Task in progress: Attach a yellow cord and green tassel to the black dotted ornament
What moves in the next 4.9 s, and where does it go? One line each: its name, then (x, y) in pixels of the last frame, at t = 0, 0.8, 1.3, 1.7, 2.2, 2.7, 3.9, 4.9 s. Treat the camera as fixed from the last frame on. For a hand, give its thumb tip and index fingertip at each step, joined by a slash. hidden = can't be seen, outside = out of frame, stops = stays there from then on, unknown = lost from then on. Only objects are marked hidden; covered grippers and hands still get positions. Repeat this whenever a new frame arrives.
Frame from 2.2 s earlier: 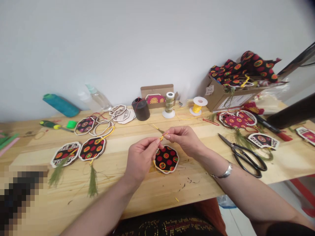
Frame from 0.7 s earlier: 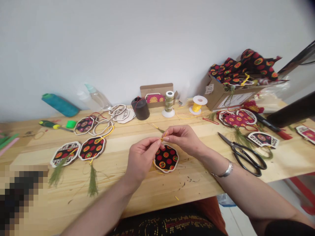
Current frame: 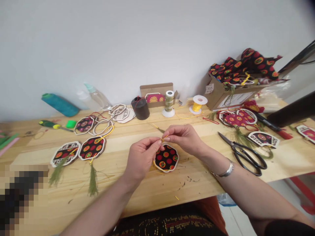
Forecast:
right hand: (163, 139)/(163, 139) (163, 139)/(164, 136) (166, 128)/(165, 131) (161, 140)/(162, 137) (164, 136)/(166, 136) (162, 142)/(164, 142) (164, 139)/(160, 140) (165, 138)/(162, 141)

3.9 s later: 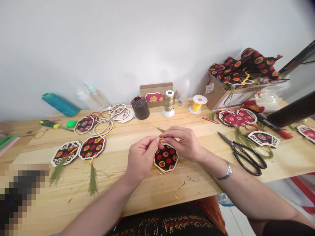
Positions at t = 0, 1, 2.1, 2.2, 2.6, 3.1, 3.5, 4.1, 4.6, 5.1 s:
left hand: (159, 140)/(163, 145) (160, 138)/(162, 143) (161, 139)/(162, 141) (161, 139)/(162, 141) (160, 140)/(162, 142) (160, 139)/(162, 143) (159, 141)/(162, 138) stops

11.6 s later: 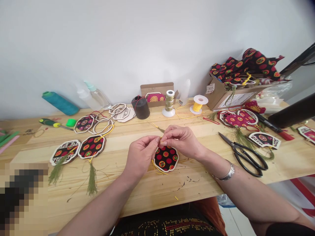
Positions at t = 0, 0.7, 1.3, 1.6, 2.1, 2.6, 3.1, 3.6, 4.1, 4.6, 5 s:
yellow cord: (160, 140) (163, 138) (162, 138) (161, 138) (161, 138) (162, 139) (161, 140) (162, 139) (162, 136) (162, 135) (153, 135)
left hand: (160, 138)/(162, 139) (161, 140)/(163, 140) (161, 140)/(163, 141) (161, 140)/(163, 141) (160, 139)/(162, 141) (163, 139)/(163, 141) (162, 139)/(164, 144) (163, 141)/(164, 143) (162, 138)/(163, 141) (163, 139)/(163, 139) (155, 135)/(154, 137)
right hand: (161, 142)/(162, 144) (163, 137)/(165, 138) (163, 137)/(159, 137) (164, 137)/(159, 135) (167, 135)/(162, 129) (161, 141)/(157, 138) (163, 136)/(163, 139) (163, 135)/(163, 137) (162, 138)/(163, 138) (163, 137)/(161, 137) (161, 138)/(161, 145)

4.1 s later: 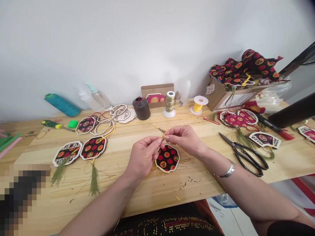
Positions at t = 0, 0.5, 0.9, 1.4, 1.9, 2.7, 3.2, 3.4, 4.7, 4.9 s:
yellow cord: (163, 137) (163, 136) (154, 136) (166, 143) (167, 141) (167, 141) (162, 136) stops
left hand: (163, 139)/(164, 141) (164, 140)/(164, 140) (157, 136)/(155, 138) (169, 145)/(169, 146) (168, 144)/(168, 145) (168, 144)/(168, 146) (163, 139)/(164, 140) stops
right hand: (163, 138)/(164, 139) (164, 137)/(162, 138) (163, 138)/(162, 145) (165, 135)/(166, 137) (165, 134)/(171, 139) (165, 133)/(170, 139) (163, 137)/(164, 140) (163, 139)/(164, 140) stops

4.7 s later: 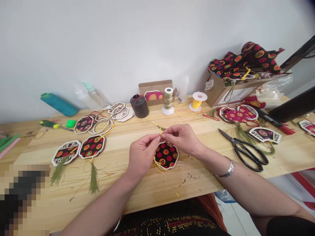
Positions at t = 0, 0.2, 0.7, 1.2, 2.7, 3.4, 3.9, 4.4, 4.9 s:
left hand: (161, 138)/(162, 135) (160, 137)/(162, 135) (161, 137)/(161, 137) (163, 139)/(164, 140) stops

